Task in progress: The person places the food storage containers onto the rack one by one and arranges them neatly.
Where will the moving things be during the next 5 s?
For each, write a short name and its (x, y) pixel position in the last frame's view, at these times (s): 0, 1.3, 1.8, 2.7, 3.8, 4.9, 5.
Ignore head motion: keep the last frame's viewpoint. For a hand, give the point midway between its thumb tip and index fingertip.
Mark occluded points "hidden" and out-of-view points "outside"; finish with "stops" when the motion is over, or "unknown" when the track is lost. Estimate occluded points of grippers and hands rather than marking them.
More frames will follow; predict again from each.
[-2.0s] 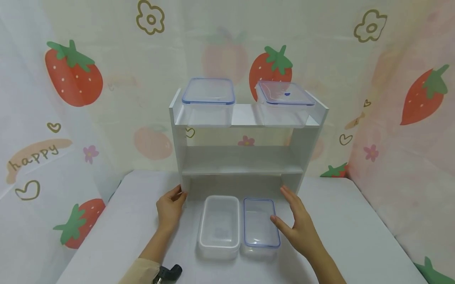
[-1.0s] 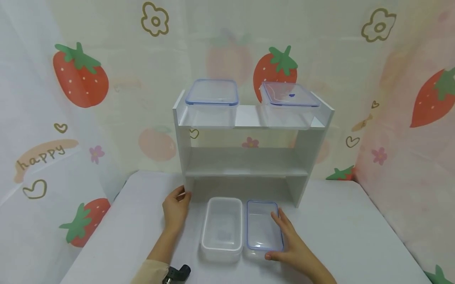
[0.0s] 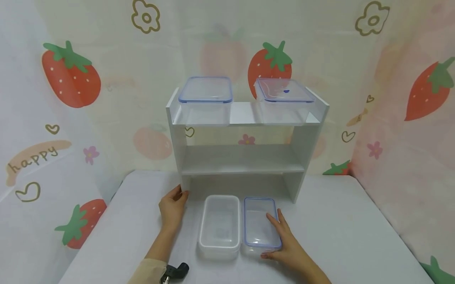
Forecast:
small clear container with blue-rimmed lid: (262, 226) (265, 221) (264, 214) (253, 187) (230, 165) (216, 155) (215, 155)
right hand: (259, 227) (263, 222) (263, 216) (253, 192) (232, 169) (218, 157) (217, 156)

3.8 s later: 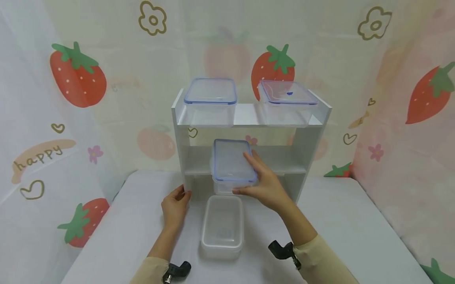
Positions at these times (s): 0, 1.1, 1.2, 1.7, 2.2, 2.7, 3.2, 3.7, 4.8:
small clear container with blue-rimmed lid: (233, 166) (219, 156) (218, 155) (212, 153) (210, 151) (209, 150) stops
right hand: (236, 169) (221, 158) (220, 157) (213, 155) (211, 151) (211, 150) (210, 152) (210, 152) (215, 171)

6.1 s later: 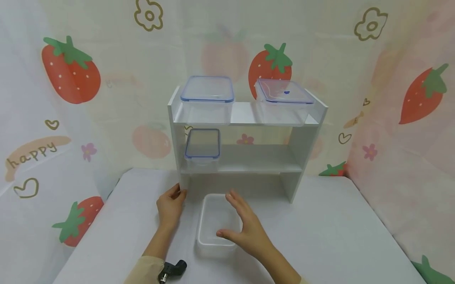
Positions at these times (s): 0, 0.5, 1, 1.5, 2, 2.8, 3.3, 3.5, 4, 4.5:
clear container with white-rimmed lid: (218, 225) (218, 225) (218, 225) (218, 225) (218, 225) (218, 225) (221, 224) (221, 222) (217, 218) (219, 209)
right hand: (219, 209) (222, 218) (223, 225) (222, 229) (221, 229) (221, 228) (223, 226) (224, 226) (221, 222) (225, 214)

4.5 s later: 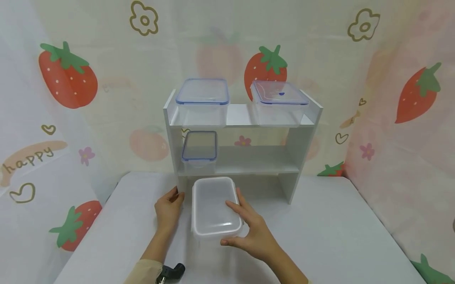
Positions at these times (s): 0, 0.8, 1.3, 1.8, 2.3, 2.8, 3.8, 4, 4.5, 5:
clear container with white-rimmed lid: (216, 211) (227, 202) (237, 196) (245, 190) (255, 182) (264, 168) (266, 152) (267, 151) stops
right hand: (222, 216) (235, 210) (244, 203) (252, 198) (261, 190) (270, 175) (271, 152) stops

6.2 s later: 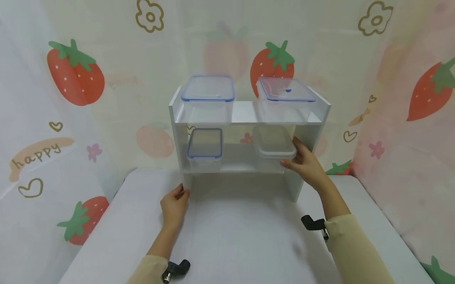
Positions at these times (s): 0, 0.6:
right hand: (281, 148) (287, 154)

